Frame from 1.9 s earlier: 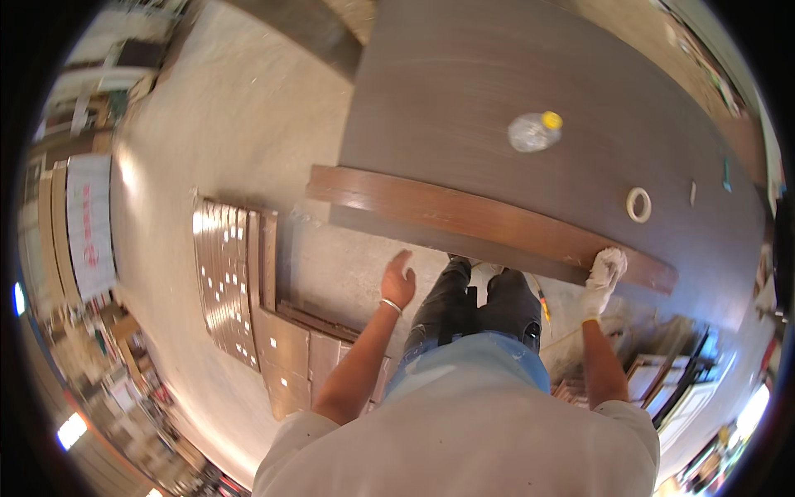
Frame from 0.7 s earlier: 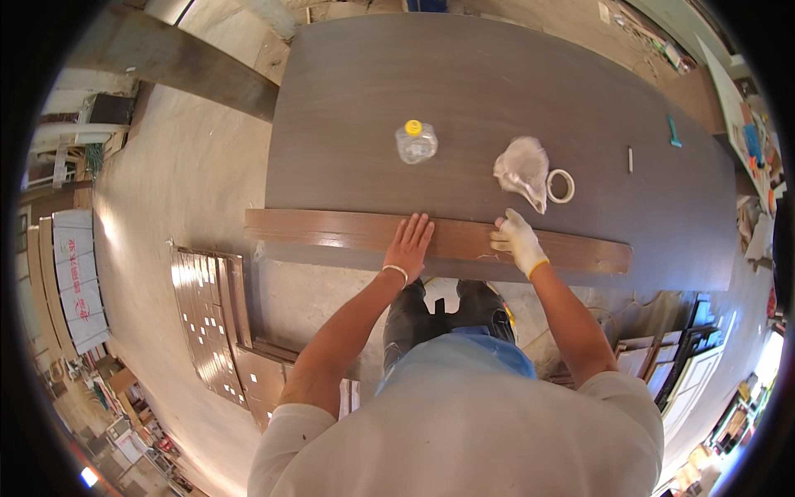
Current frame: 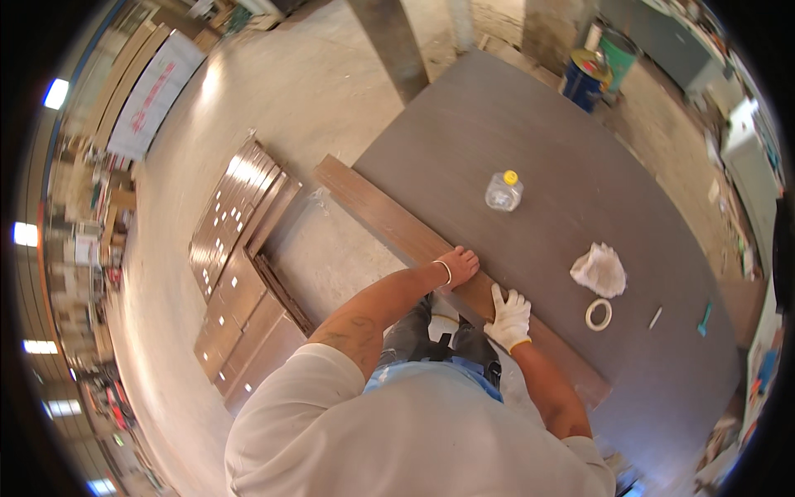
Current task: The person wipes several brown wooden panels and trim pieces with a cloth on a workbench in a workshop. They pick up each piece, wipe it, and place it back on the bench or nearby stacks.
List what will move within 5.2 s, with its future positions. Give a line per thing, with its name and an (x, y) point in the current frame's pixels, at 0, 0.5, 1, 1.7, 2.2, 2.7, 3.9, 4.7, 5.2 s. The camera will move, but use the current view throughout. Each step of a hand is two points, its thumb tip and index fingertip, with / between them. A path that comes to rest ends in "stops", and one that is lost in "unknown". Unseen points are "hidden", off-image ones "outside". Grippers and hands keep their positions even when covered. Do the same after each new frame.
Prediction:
long narrow brown wooden plank: (472, 283) (400, 280) (297, 304) (237, 346) (236, 344) (244, 345) (255, 340) stops
left hand: (447, 285)/(475, 264) (399, 288)/(377, 282) (327, 290)/(335, 289) (247, 329)/(258, 353) (240, 341)/(247, 363) (246, 351)/(248, 373) (254, 351)/(252, 363) (278, 388)/(286, 394) (279, 387)/(286, 393)
right hand: (487, 324)/(498, 284) (472, 335)/(467, 295) (353, 326)/(347, 299) (296, 290)/(301, 282) (287, 276)/(292, 275) (286, 290)/(289, 289) (292, 290)/(300, 278) (314, 303)/(318, 293) (305, 304)/(310, 296)

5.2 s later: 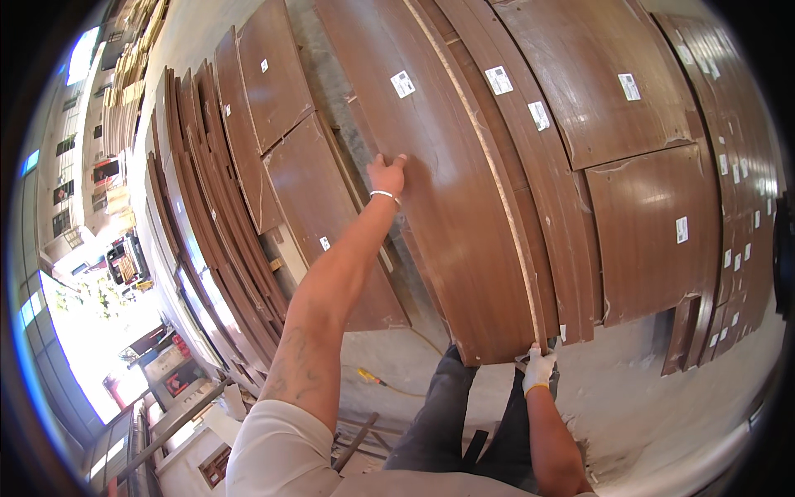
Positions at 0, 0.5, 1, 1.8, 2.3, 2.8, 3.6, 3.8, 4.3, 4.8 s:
left hand: (402, 156)/(390, 157) (406, 152)/(384, 146) (408, 162)/(390, 155) (418, 183)/(397, 168) (463, 283)/(433, 257) (474, 281)/(432, 260) (486, 291)/(453, 258) (483, 292)/(460, 264) (459, 393)/(461, 391) (472, 405)/(478, 402)
right hand: (534, 345)/(542, 346) (537, 342)/(545, 344) (541, 352)/(552, 349) (570, 331)/(576, 328) (711, 273)/(727, 275) (676, 219)/(704, 218) (671, 219)/(695, 207) (589, 271)/(604, 239) (501, 341)/(508, 327) (460, 401)/(461, 396)

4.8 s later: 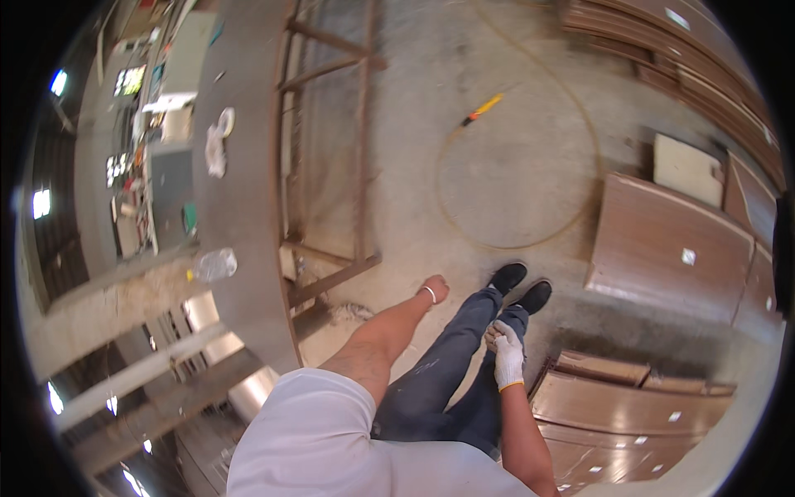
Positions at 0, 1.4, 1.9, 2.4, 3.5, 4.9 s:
yellow air blow gun with hose: (486, 107) (509, 117) (664, 359) (572, 313) (706, 331) (550, 355)
left hand: (446, 285)/(444, 284) (482, 222)/(480, 221) (512, 373)/(530, 370) (553, 245)/(552, 246) (554, 191)/(537, 201) (555, 189)/(541, 192)
right hand: (495, 335)/(492, 324) (496, 226)/(527, 221) (643, 362)/(648, 360) (569, 322)/(565, 330) (699, 333)/(687, 343) (560, 378)/(558, 370)

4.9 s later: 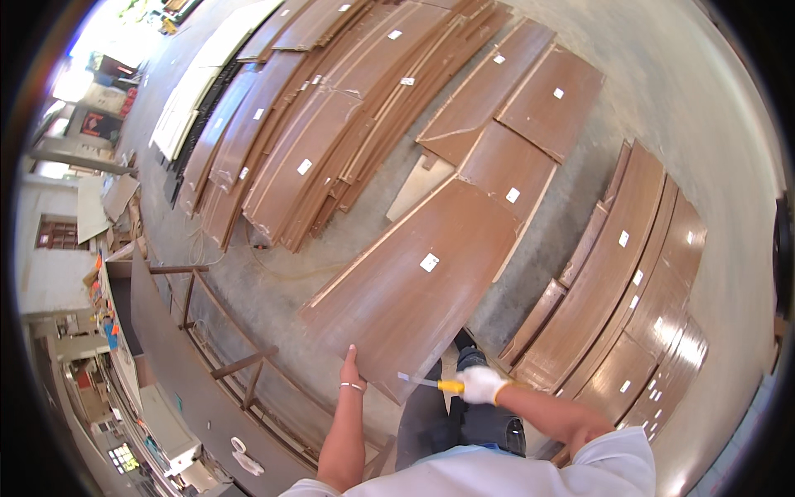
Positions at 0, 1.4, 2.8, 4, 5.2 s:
yellow air blow gun with hose: (450, 386) (492, 271) (299, 431) (326, 451) (515, 388)
wide brown wooden panel with label: (412, 280) (319, 456) (333, 496) (320, 478) (293, 467)
left hand: (353, 345)/(360, 347) (333, 467)/(332, 453) outside outside (351, 458)/(333, 456)
right hand: (464, 388)/(463, 385) (470, 278)/(462, 279) (312, 444)/(298, 430) (341, 461)/(330, 449) (507, 403)/(507, 401)

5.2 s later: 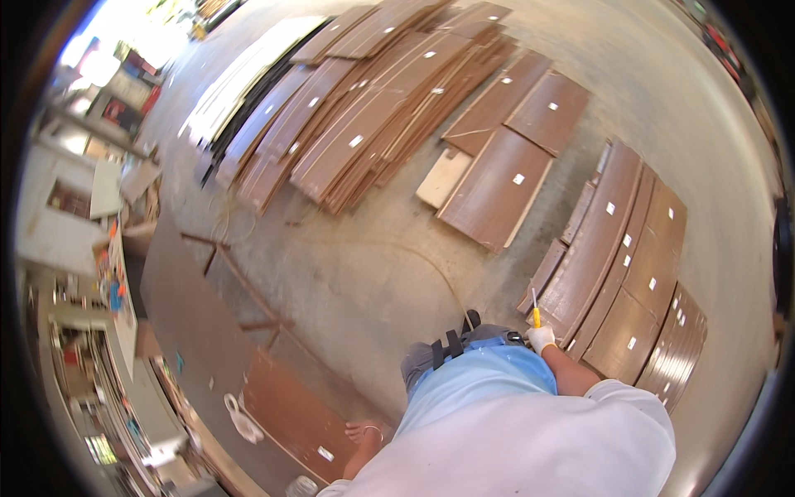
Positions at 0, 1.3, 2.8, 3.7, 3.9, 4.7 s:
yellow air blow gun with hose: (535, 317) (558, 250) (578, 199) (549, 198) (540, 209) (537, 211)
shorter brown wooden panel with label: (549, 111) (549, 111) (547, 120) (514, 159) (503, 167) (503, 173)
left hand: (370, 415)/(350, 415) (428, 213)/(427, 213) (545, 161)/(544, 170) (480, 211)/(479, 219) (466, 213)/(461, 221) (457, 185)/(453, 188)
right hand: (529, 332)/(529, 332) (555, 252)/(556, 260) (573, 195)/(574, 200) (548, 202)/(547, 204) (539, 211)/(541, 214) (535, 212)/(539, 215)

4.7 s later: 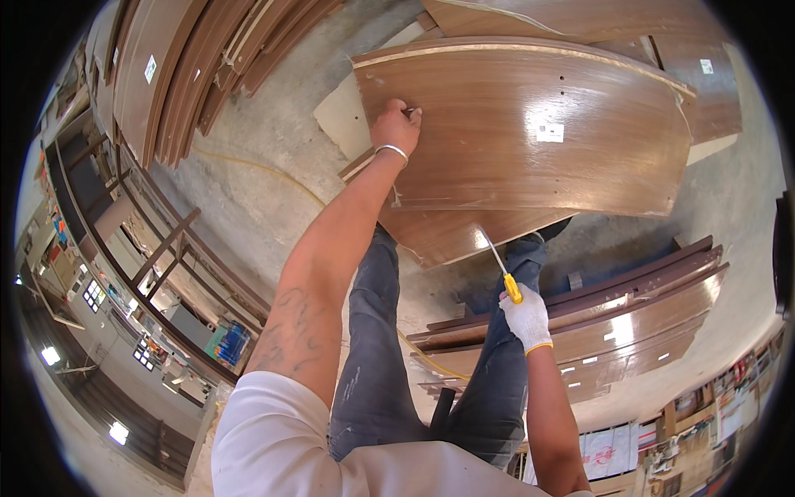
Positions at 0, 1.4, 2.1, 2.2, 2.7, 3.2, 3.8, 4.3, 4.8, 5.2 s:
yellow air blow gun with hose: (512, 288) (514, 286) (516, 286) (517, 285) (517, 286) (515, 287) (517, 287) (510, 281) (460, 274) (484, 311)
shorter brown wooden panel with label: (532, 130) (532, 130) (532, 130) (532, 130) (532, 130) (532, 130) (532, 130) (532, 130) (529, 133) (528, 159)
left hand: (414, 110)/(404, 113) (405, 112)/(400, 112) (403, 110)/(398, 111) (402, 110)/(397, 111) (378, 115)/(376, 119) (408, 110)/(403, 109) (421, 126)/(398, 107) (427, 154)/(414, 117) (399, 118)/(395, 117) (385, 159)/(402, 157)
right hand: (503, 297)/(508, 296) (508, 296)/(512, 295) (509, 293)/(514, 292) (509, 293)/(514, 293) (511, 294)/(516, 292) (507, 296)/(513, 295) (509, 295)/(514, 295) (502, 292)/(507, 292) (460, 284)/(467, 286) (478, 321)/(481, 324)

